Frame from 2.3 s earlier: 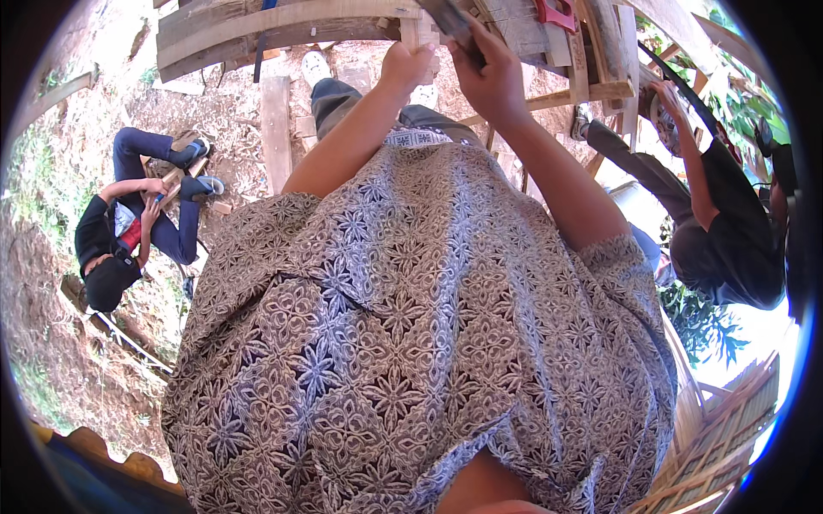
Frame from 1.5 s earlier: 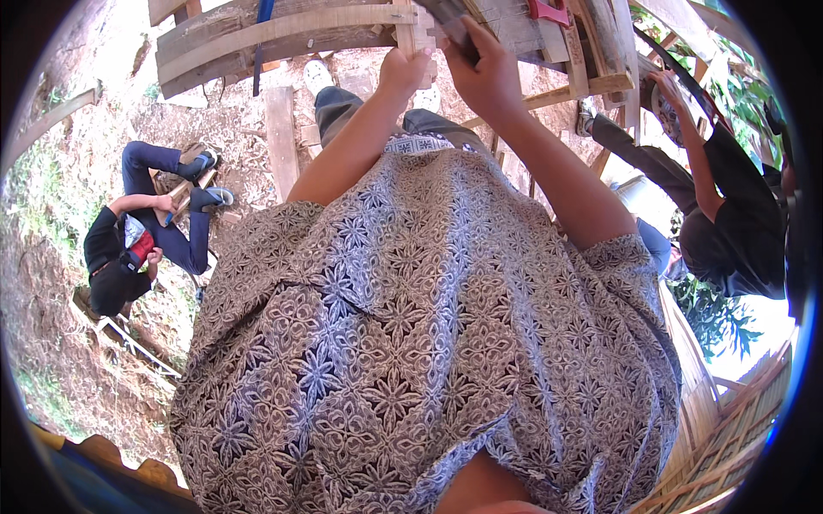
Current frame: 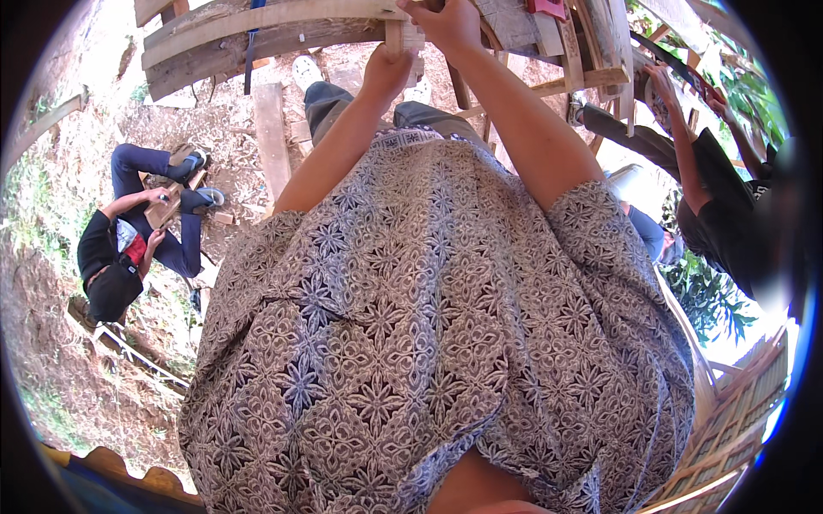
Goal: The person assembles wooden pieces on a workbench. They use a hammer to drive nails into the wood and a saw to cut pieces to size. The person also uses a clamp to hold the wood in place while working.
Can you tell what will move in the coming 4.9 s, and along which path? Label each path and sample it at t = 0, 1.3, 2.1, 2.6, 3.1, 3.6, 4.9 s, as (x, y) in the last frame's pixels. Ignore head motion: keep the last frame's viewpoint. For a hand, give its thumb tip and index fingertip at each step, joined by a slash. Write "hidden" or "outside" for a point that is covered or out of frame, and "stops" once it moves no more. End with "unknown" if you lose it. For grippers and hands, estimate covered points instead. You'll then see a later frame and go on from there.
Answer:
wooden-handled hammer: (435, 5) (456, 23) (436, 32) (442, 31) (472, 22) (452, 32) (402, 12)
notched wooden piece with joined slat: (400, 18) (404, 13) (370, 23) (402, 19) (405, 15) (404, 15) (365, 25)
left hand: (416, 51)/(407, 58) (417, 46)/(413, 50) (389, 37)/(394, 37) (414, 43)/(411, 43) (417, 42)/(410, 48) (415, 44)/(412, 49) (367, 124)/(350, 104)
right hand: (401, 1)/(430, 3) (442, 31)/(451, 16) (423, 37)/outside (435, 43)/(442, 22) (448, 38)/(468, 9) (444, 42)/(457, 26) outside

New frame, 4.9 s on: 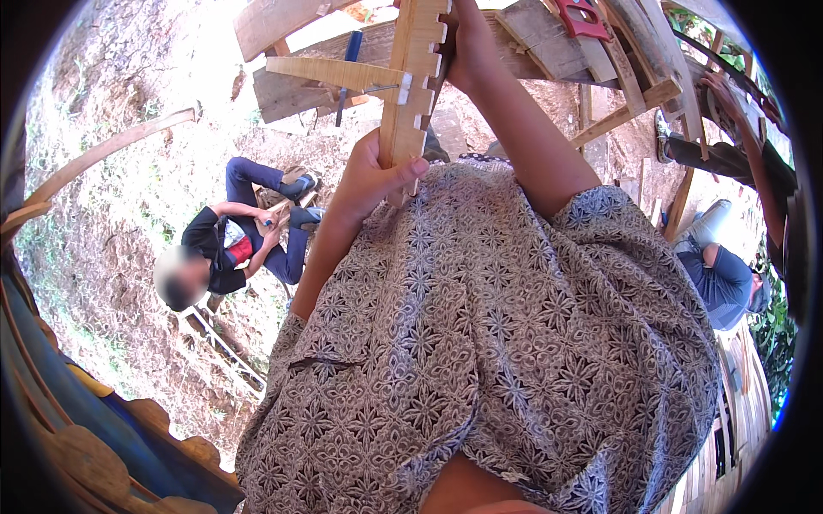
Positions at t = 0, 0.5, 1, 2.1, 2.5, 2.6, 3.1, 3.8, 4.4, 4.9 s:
wooden-handled hammer: (446, 54) (440, 65) (515, 31) (388, 55) (375, 44) (385, 46) (373, 37) (380, 42) (366, 12) (444, 33)
notched wooden piece with joined slat: (411, 71) (408, 71) (354, 70) (340, 49) (341, 56) (344, 54) (334, 56) (310, 51) (325, 70) (340, 39)
left hand: (422, 163)/(414, 144) (430, 127)/(400, 119) (340, 116)/(321, 97) (333, 79)/(318, 62) (330, 83)/(316, 67) (328, 82)/(314, 66) (315, 80)/(301, 63) (287, 78)/(275, 62) (294, 90)/(288, 68) (319, 78)/(301, 54)
right hand: outside outside (490, 14)/(497, 27) (379, 63)/(377, 49) (370, 51)/(367, 36) (374, 51)/(372, 35) (369, 47)/(366, 32) (365, 43)/(365, 27) (356, 18)/(360, 6) (428, 10)/(421, 18)

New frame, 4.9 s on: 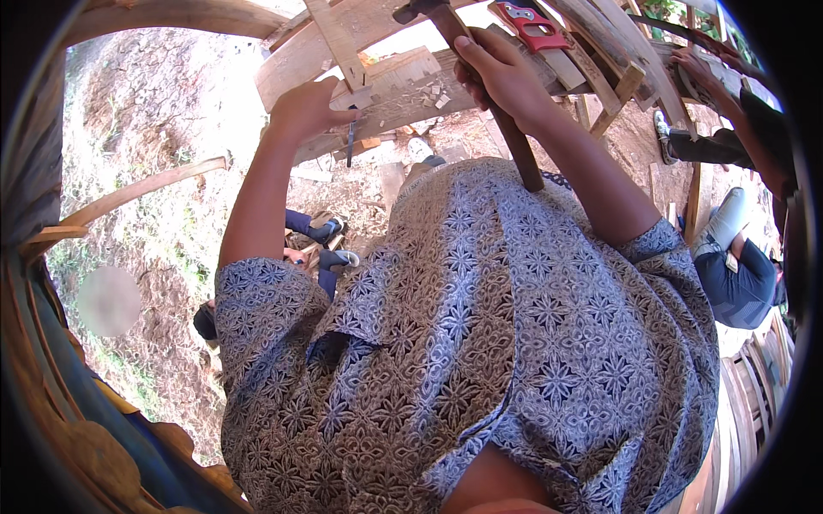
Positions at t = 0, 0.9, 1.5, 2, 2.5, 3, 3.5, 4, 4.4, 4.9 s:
wooden-handled hammer: (476, 64) (547, 102) (481, 82) (455, 61) (455, 69) (464, 82) (459, 65) (462, 83) (459, 82) (456, 53)
notched wooden piece with joined slat: (373, 77) (434, 80) (439, 80) (437, 75) stops
left hand: (356, 117)/(336, 93) (440, 112)/(411, 97) (448, 102)/(427, 87) (448, 99)/(426, 84) (448, 98)/(427, 84) (450, 96)/(429, 82) (445, 104)/(423, 84) stops
right hand: (459, 42)/(452, 51) (536, 111)/(540, 100) (469, 96)/(469, 69) (431, 79)/(430, 54) (443, 92)/(436, 59) (453, 88)/(443, 60) (448, 85)/(443, 50) (451, 92)/(447, 61) (444, 89)/(438, 54) (439, 69)/(440, 44)

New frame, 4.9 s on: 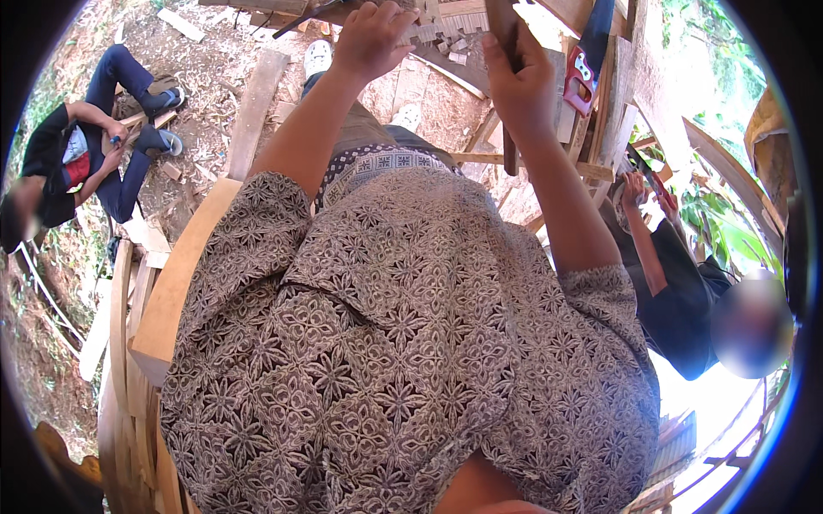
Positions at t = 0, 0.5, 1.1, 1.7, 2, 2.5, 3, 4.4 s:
wooden-handled hammer: (505, 41) (527, 31) (516, 21) (496, 19) (491, 20) (501, 23) (507, 43) (483, 139)
notched wooden piece with joined slat: (440, 21) (446, 21) (446, 26) (422, 25) (420, 19) (435, 19) (450, 31) (494, 82)
left hand: (409, 44)/(415, 11) (406, 47)/(415, 7) (413, 58)/(413, 20) (407, 52)/(391, 22) (397, 45)/(390, 10) (392, 51)/(405, 13) (401, 52)/(421, 19) (437, 30)/(459, 18)
right hand: (480, 38)/(496, 19) (506, 43)/(525, 27) (507, 42)/(515, 14) (491, 39)/(497, 11) (481, 31)/(494, 13) (479, 24)/(495, 22) (492, 42)/(507, 43) (473, 133)/(474, 134)

